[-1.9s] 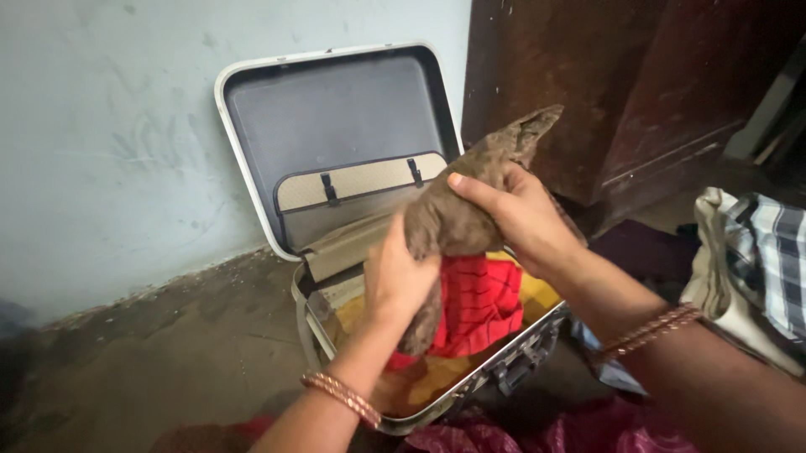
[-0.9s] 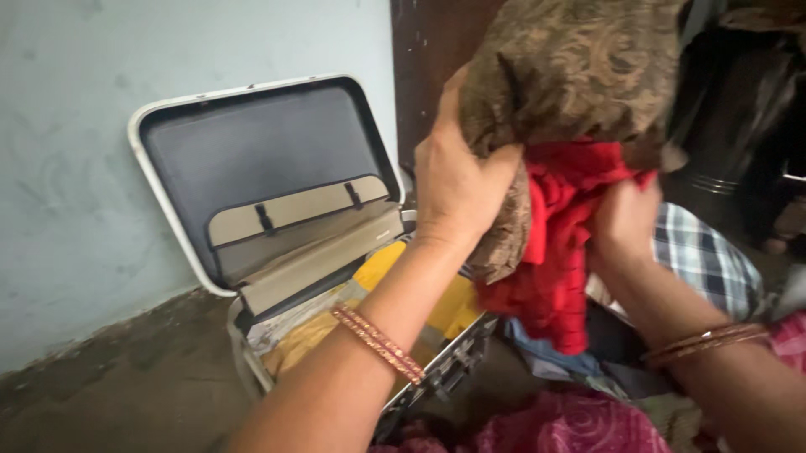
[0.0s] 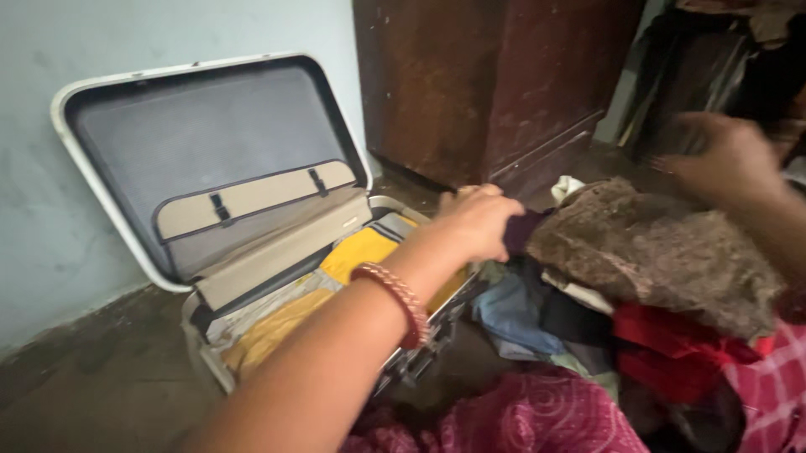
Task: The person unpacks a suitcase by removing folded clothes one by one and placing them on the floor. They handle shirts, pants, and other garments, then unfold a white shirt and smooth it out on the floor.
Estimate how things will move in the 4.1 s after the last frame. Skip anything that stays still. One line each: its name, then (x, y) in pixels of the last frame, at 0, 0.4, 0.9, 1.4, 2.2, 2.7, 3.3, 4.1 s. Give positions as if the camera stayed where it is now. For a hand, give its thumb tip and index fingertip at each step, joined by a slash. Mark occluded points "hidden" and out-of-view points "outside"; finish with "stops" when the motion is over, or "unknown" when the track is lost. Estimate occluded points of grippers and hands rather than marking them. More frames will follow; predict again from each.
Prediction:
mustard yellow garment: (275, 333) (275, 333) (275, 333) (213, 342) (250, 350) (253, 251) (465, 191) (609, 227)
left hand: (502, 264)/(520, 212) (344, 310)/(347, 272) (277, 349)/(269, 313) (283, 341)/(274, 320) (273, 327)/(263, 309) (266, 272)/(287, 279) (429, 166)/(429, 178) (449, 230)/(439, 225)
right hand: (655, 176)/(680, 136) (368, 290)/(366, 262) (353, 360)/(353, 333) (349, 362)/(349, 332) (335, 355)/(344, 337) (332, 219)/(326, 195) (482, 165)/(460, 175) (652, 192)/(701, 136)

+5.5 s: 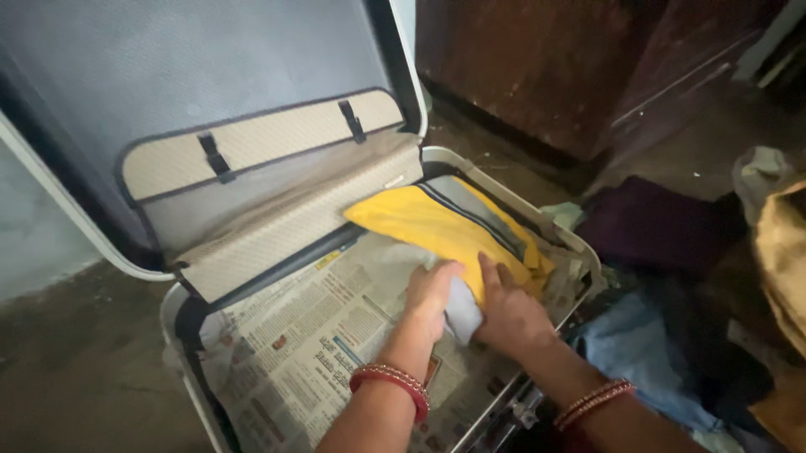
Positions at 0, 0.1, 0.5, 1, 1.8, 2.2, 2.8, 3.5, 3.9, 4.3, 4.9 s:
bright yellow garment with grey stripe: (453, 229) (449, 222) (645, 92) hidden outside outside outside outside stops
white collared shirt: (435, 283) (429, 262) (539, 257) hidden outside outside hidden hidden (805, 426) outside outside
left hand: (460, 263)/(449, 263) (472, 248)/(466, 241) (662, 139)/(631, 119) unknown
right hand: (477, 330)/(488, 253) (485, 316)/(502, 237) (613, 240)/(739, 102) unknown

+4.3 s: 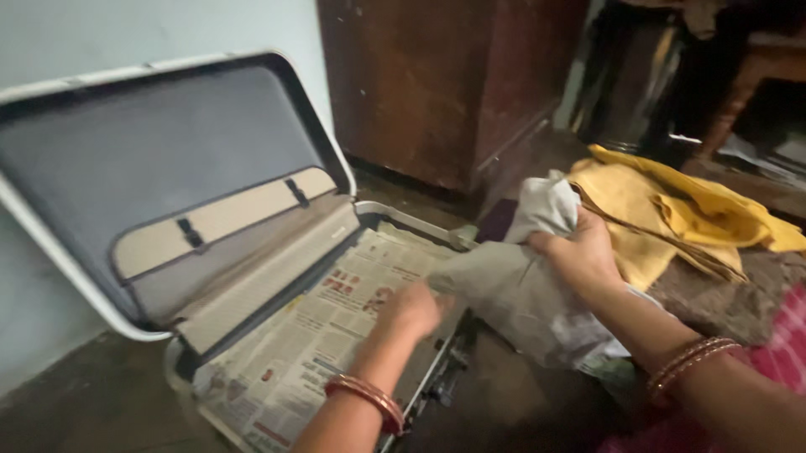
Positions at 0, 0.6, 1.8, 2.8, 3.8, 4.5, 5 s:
white collared shirt: (535, 283) (573, 329) (523, 246) (457, 250) (489, 318) (483, 279) (510, 293)
left hand: (458, 298)/(426, 288) (523, 243)/(523, 247) (488, 216)/(425, 134) (289, 55)/(298, 37) (427, 221)/(415, 118) (505, 81)/(499, 72) (558, 256)/(537, 165)
right hand: (532, 235)/(531, 212) (597, 261)/(566, 261) (631, 63)/(586, 90) (559, 162)/(533, 174) (508, 177)/(497, 162) (561, 226)/(530, 179) (587, 187)/(556, 179)

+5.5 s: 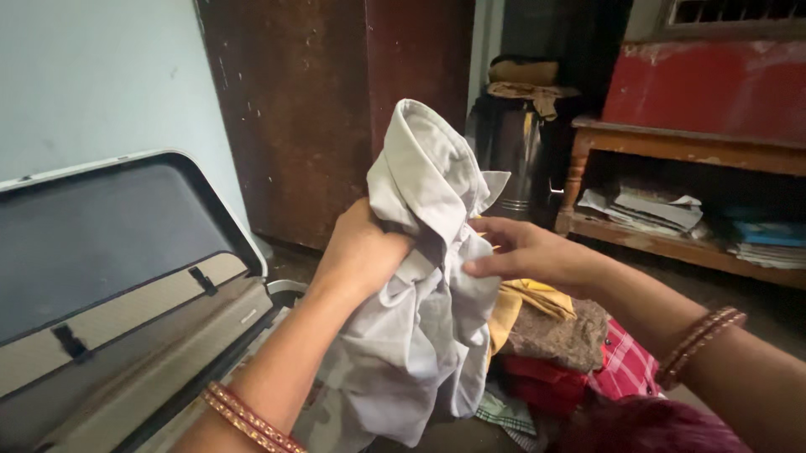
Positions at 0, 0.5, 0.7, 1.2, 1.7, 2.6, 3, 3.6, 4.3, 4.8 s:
white collared shirt: (416, 289) (462, 320) (472, 433) outside (396, 434) (495, 364) (494, 363) (500, 360) (713, 300) (629, 434)
black garment: hidden (593, 445) outside outside (602, 392) (589, 334) (558, 315) stops
left hand: (412, 231)/(403, 214) (475, 287)/(461, 268) (553, 395)/(535, 385) outside/(544, 439) (512, 361)/(509, 360) (535, 324)/(523, 317) (573, 271)/(558, 261) (511, 124)/(504, 112) (539, 111)/(535, 109) (435, 292)/(443, 283)
right hand: (469, 268)/(461, 227) (512, 368)/(520, 344) outside/(606, 444) outside (553, 376)/(561, 379) (542, 371)/(552, 320) (553, 339)/(543, 304) (582, 300)/(540, 270) (710, 245)/(728, 227) (507, 441)/(482, 393)

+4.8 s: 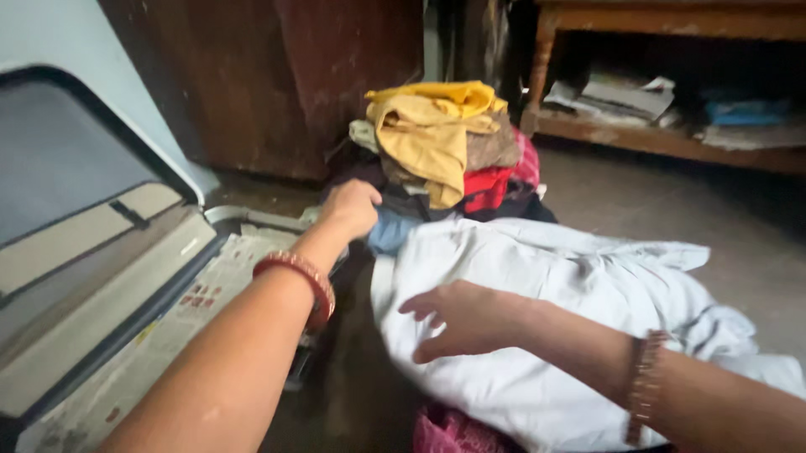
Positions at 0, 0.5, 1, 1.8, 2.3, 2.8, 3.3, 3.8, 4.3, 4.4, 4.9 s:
white collared shirt: (567, 315) (567, 315) (536, 334) (538, 325) (564, 325) (565, 257) (589, 335) (605, 374) (588, 370) (584, 370) (581, 367)
left hand: (372, 212)/(381, 202) (451, 405)/(443, 365) (496, 384)/(481, 357) (458, 273)/(473, 261) (466, 271)/(473, 263) (437, 200)/(446, 181) (426, 398)/(442, 370) (457, 389)/(431, 382) (441, 411)/(406, 358) (438, 410)/(408, 359) (436, 355)/(421, 340)
right hand: (428, 349)/(410, 307) (538, 427)/(518, 396) (482, 346)/(474, 321) (544, 417)/(560, 372) (587, 447)/(580, 368) (738, 247)/(730, 220) (805, 432)/(770, 399) (688, 289)/(694, 270) outside outside outside/(657, 440)

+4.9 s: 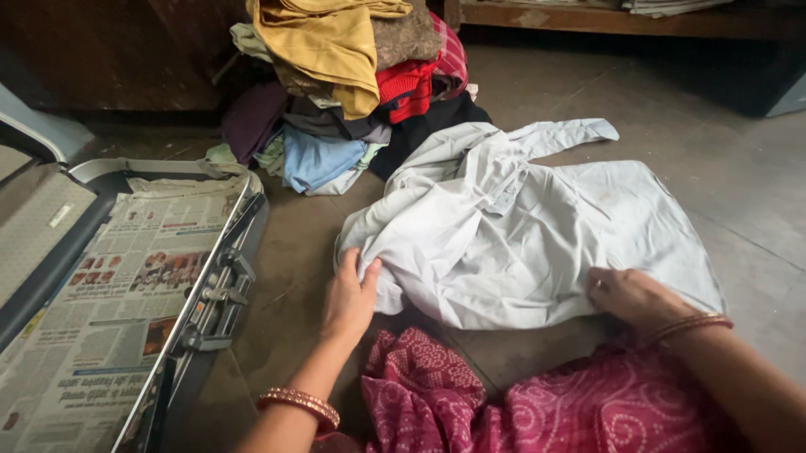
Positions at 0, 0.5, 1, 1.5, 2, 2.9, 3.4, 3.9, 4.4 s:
white collared shirt: (523, 239) (522, 254) (515, 254) (515, 254) (501, 247) (493, 256) (493, 256) (496, 265) (496, 266)
left hand: (376, 261)/(359, 251) (351, 289)/(339, 280) (431, 289)/(419, 249) (325, 301)/(303, 266) (336, 329)/(324, 312) (373, 300)/(363, 275) (393, 272)/(378, 250) (397, 261)/(396, 255) (412, 285)/(426, 284)
right hand: (596, 305)/(595, 290) (717, 315)/(720, 318) (525, 297)/(514, 265) (514, 302)/(504, 271) (391, 336)/(381, 285) (477, 299)/(479, 265) (515, 290)/(518, 255) (487, 268)/(485, 254) (469, 264)/(483, 254)

